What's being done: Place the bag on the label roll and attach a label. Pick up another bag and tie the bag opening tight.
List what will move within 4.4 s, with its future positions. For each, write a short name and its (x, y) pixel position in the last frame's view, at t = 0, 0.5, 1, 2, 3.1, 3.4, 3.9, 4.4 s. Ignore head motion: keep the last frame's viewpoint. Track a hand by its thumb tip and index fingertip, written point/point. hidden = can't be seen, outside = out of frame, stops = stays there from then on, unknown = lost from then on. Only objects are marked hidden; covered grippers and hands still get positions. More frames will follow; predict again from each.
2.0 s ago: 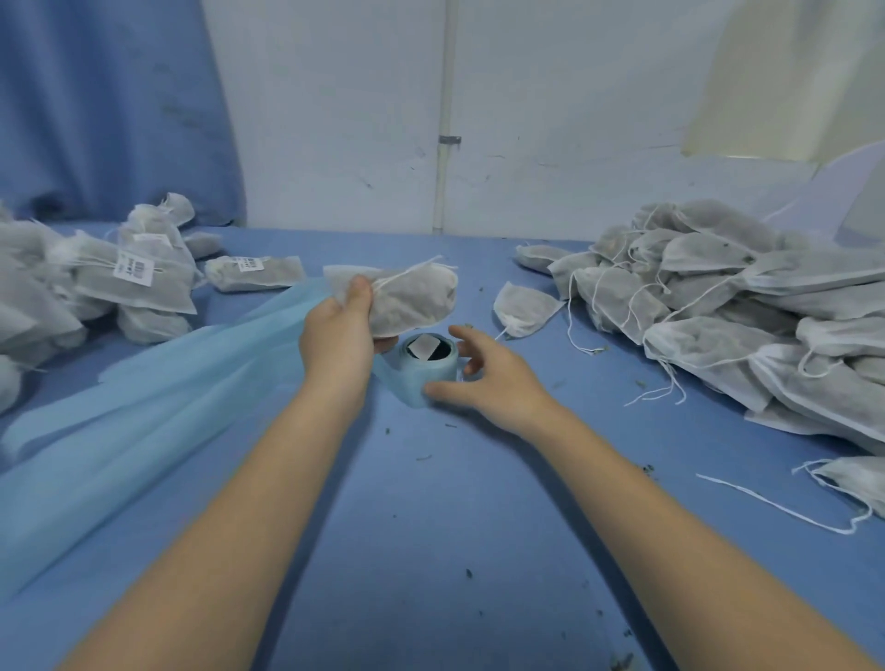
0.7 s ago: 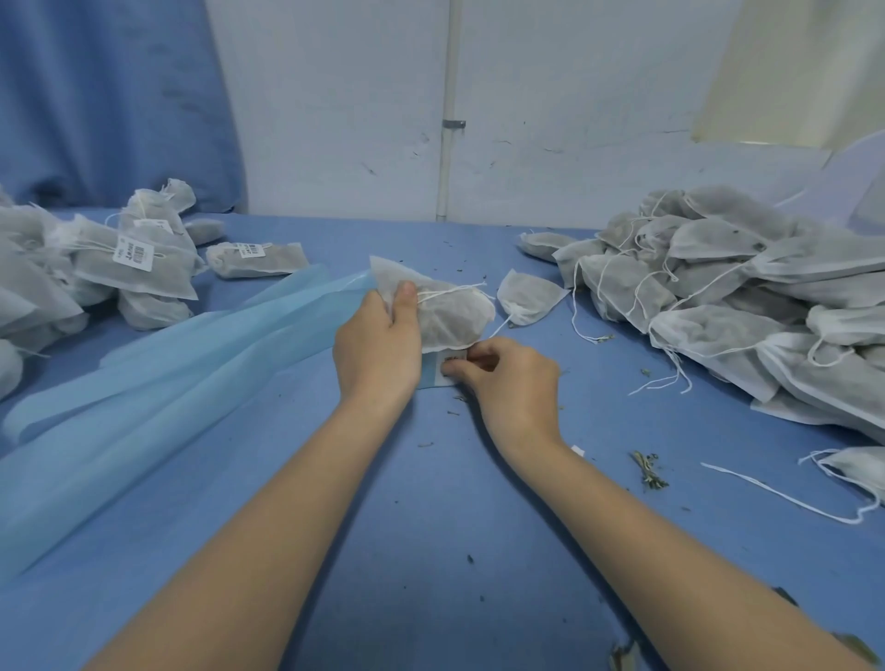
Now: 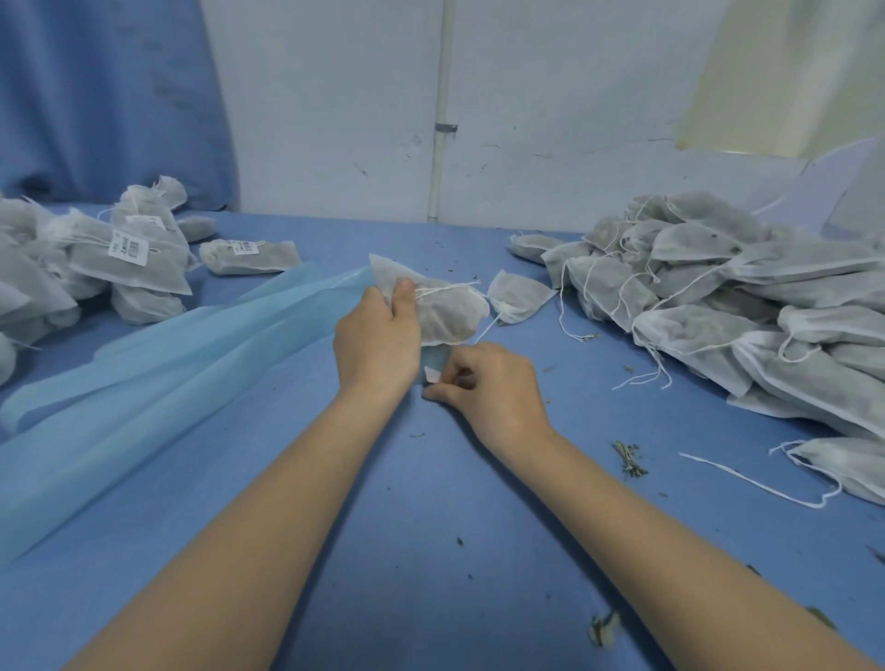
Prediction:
white mesh drawstring herb bag: (436, 307) (435, 306) (511, 310) (562, 355) outside hidden hidden hidden
white mesh drawstring herb bag: (519, 296) (519, 296) (519, 296) (519, 296) (519, 296) (519, 296) (526, 295) (563, 318)
light blue label roll: (433, 361) (433, 343) stops
white barcode label: (433, 375) (456, 395) (551, 334) (564, 350) outside hidden hidden hidden
left hand: (398, 272)/(394, 314) (397, 271)/(393, 318) (481, 275)/(471, 306) (556, 370)/(548, 352) (406, 230)/(416, 232) (531, 306)/(570, 328) (511, 328)/(483, 316) (594, 320)/(586, 333)
right hand: (422, 392)/(445, 390) (450, 399)/(469, 400) (548, 324)/(553, 333) (553, 317)/(558, 337) (413, 197)/(418, 218) (543, 272)/(529, 273) (603, 325)/(593, 325) (608, 328)/(588, 345)

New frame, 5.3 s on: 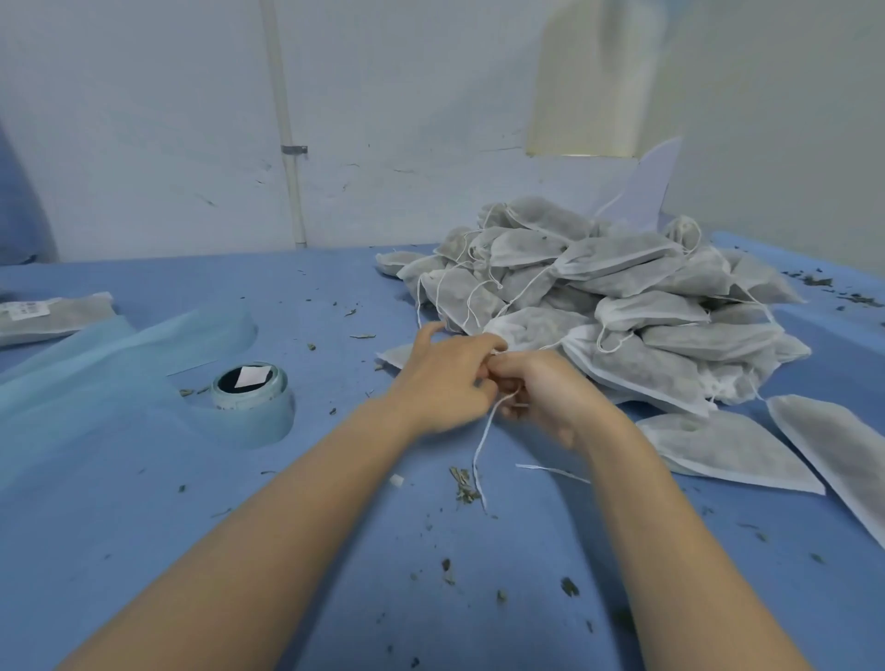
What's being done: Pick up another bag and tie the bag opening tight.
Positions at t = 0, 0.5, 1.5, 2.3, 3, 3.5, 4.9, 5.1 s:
white mesh drawstring herb bag: (404, 358) (347, 383) (324, 430) (316, 434) (315, 435) (330, 443) (463, 477) (465, 440)
left hand: (489, 377)/(506, 343) (472, 335)/(466, 337) (431, 345)/(429, 355) (405, 349)/(420, 357) (427, 360)/(430, 372) (435, 361)/(446, 350) (398, 337)/(412, 342) (413, 318)/(400, 337)
right hand: (483, 372)/(477, 378) (485, 352)/(480, 363) (451, 372)/(429, 322) (425, 367)/(433, 381) (439, 378)/(440, 380) (455, 367)/(453, 374) (435, 346)/(435, 347) (488, 324)/(489, 322)

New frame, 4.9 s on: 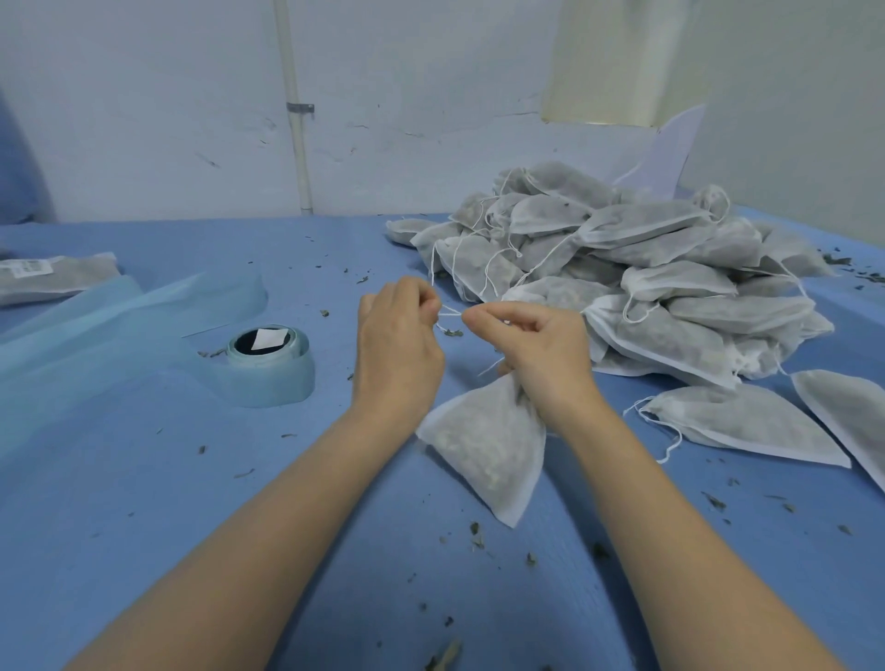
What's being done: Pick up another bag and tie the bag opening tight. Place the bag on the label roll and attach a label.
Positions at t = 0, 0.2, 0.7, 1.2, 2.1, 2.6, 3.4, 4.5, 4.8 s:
white mesh drawstring herb bag: (491, 443) (492, 406) (481, 356) (450, 354) (210, 287) (252, 296) (259, 308) (272, 310) (274, 309)
light blue label roll: (268, 354) (268, 354) (268, 354) (268, 354) (258, 353) (262, 353) (267, 362) (263, 372) (257, 373)
left hand: (421, 301)/(434, 306) (438, 280)/(423, 300) (466, 325)/(477, 337) (452, 330)/(464, 337) (188, 272)/(179, 271) (221, 273)/(220, 278) (226, 284)/(226, 292) (233, 290)/(225, 299) (232, 292)/(224, 299)
right hand: (460, 310)/(461, 310) (514, 289)/(516, 286) (494, 296)/(498, 302) (454, 333)/(458, 330) (257, 385)/(285, 309) (208, 373)/(286, 326) (265, 379)/(298, 344) (309, 357)/(320, 368) (303, 369)/(316, 374)

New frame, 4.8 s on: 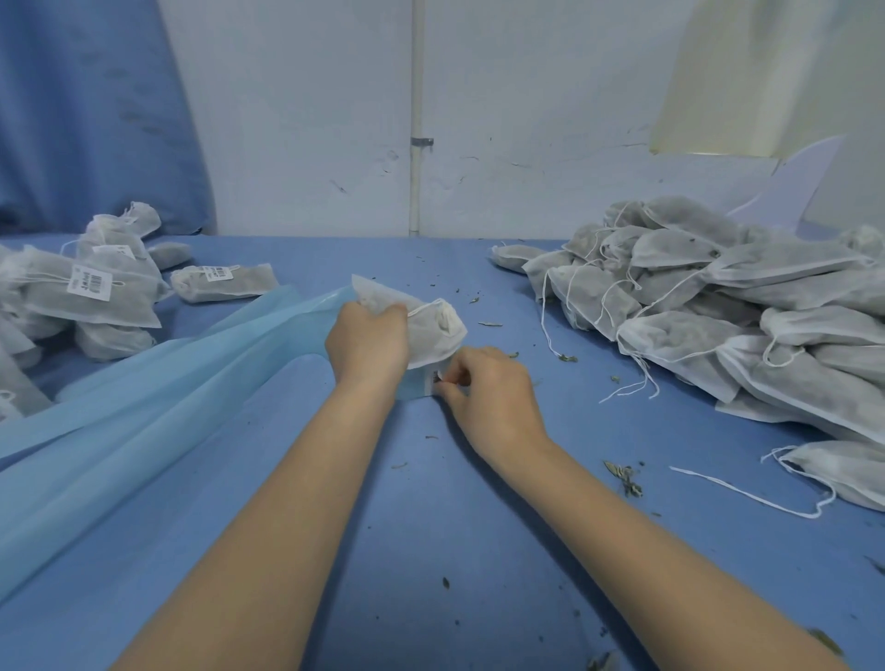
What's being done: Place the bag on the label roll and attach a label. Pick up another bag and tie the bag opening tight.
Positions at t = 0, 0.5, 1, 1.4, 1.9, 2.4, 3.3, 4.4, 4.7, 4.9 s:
white mesh drawstring herb bag: (418, 324) (416, 325) (474, 320) (509, 347) (522, 353) (520, 335) hidden hidden hidden hidden
white mesh drawstring herb bag: (678, 347) (678, 347) (678, 347) (678, 347) (678, 347) (678, 347) (678, 347) (657, 340) (609, 335) (579, 318)
light blue label roll: (422, 379) (421, 355) stops
white barcode label: (434, 379) (431, 420) (503, 346) (519, 340) (526, 349) (511, 324) hidden hidden hidden hidden
left hand: (389, 306)/(376, 311) (390, 304)/(379, 312) (477, 303)/(472, 298) (514, 328)/(517, 321) (536, 373)/(527, 333) (501, 300)/(514, 316) (471, 301)/(502, 312) (640, 336)/(636, 326) (572, 304)/(571, 312) (554, 332)/(560, 340)
right hand: (440, 379)/(451, 385) (429, 430)/(435, 425) (501, 338)/(517, 340) (516, 326)/(525, 332) (523, 310)/(523, 304) (517, 336)/(554, 276) (437, 235)/(424, 253) (689, 333)/(683, 318) (684, 324)/(674, 318) (689, 304)/(645, 318)

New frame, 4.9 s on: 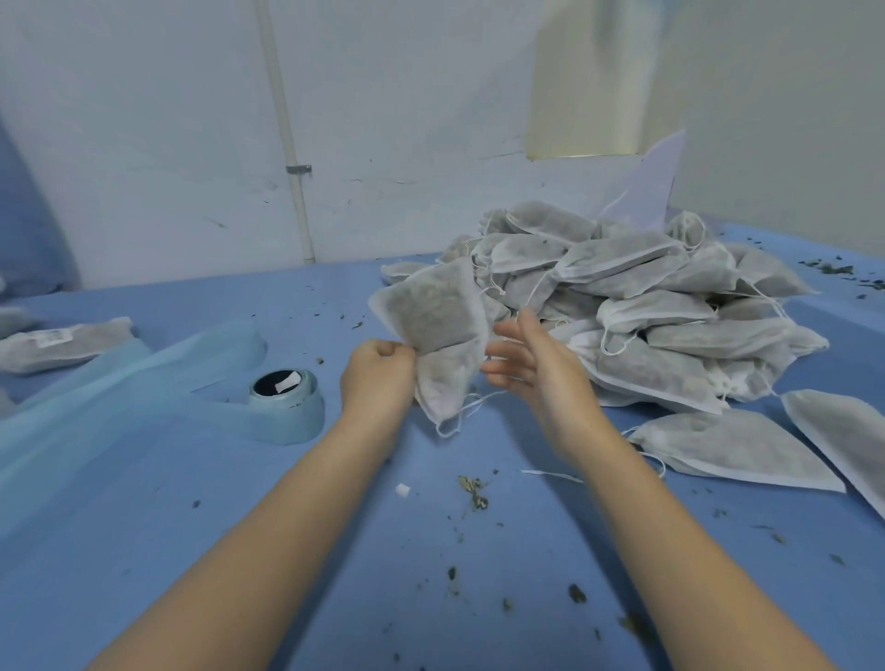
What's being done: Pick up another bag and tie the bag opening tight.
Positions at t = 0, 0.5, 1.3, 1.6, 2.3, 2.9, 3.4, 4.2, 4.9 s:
white mesh drawstring herb bag: (440, 332) (446, 349) (440, 427) (350, 452) (376, 483) (398, 488) (406, 496) (391, 493) (404, 493)
left hand: (406, 352)/(413, 359) (451, 373)/(419, 375) (502, 412)/(477, 408) (469, 387)/(473, 386) (440, 359)/(440, 364) (449, 357)/(451, 373) (429, 364)/(438, 373) (447, 370)/(456, 378) (432, 369)/(439, 390)
right hand: (517, 308)/(484, 327) (479, 350)/(458, 365) (480, 351)/(478, 391) (469, 356)/(466, 378) (474, 356)/(469, 363) (450, 373)/(423, 353) (448, 379)/(445, 372) (444, 377)/(463, 391) (453, 374)/(439, 383)

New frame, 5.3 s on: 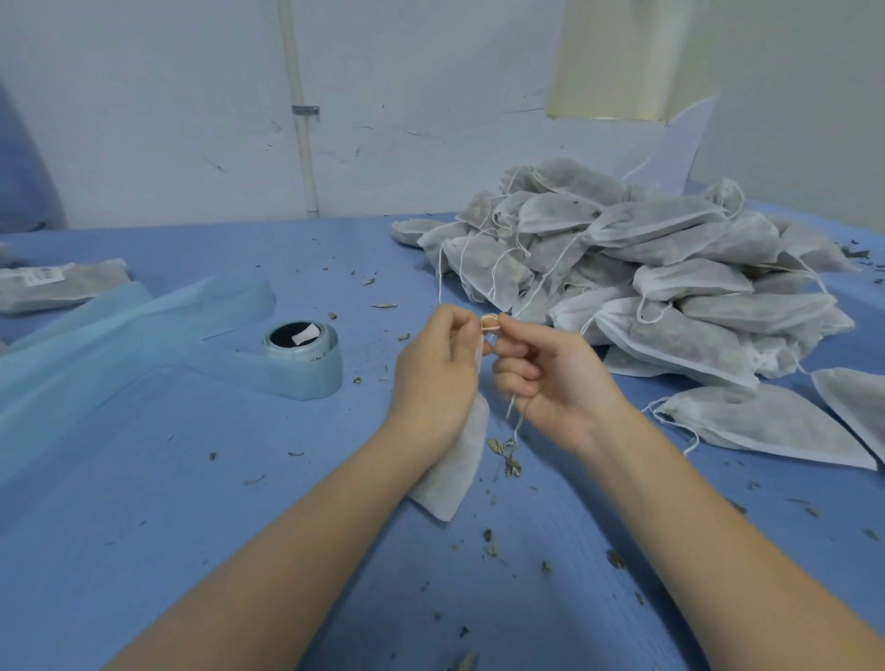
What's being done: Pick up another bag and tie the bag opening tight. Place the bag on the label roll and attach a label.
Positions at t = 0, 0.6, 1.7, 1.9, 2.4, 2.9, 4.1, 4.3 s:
white mesh drawstring herb bag: (451, 457) (450, 452) (503, 457) (510, 424) (504, 366) (469, 363) (259, 315) (276, 320)
light blue label roll: (300, 347) (300, 347) (300, 347) (300, 347) (300, 347) (300, 347) (306, 351) (303, 366)
left hand: (472, 317)/(485, 328) (480, 323)/(482, 313) (446, 288)/(459, 288) (475, 294)/(467, 301) (506, 361)/(514, 345) (478, 336)/(487, 335) (222, 287)/(219, 295) (250, 293)/(243, 298)
right hand: (492, 323)/(484, 327) (491, 320)/(487, 330) (477, 304)/(475, 309) (520, 291)/(521, 293) (530, 289)/(533, 292) (479, 341)/(485, 334) (279, 385)/(303, 330) (257, 382)/(286, 335)

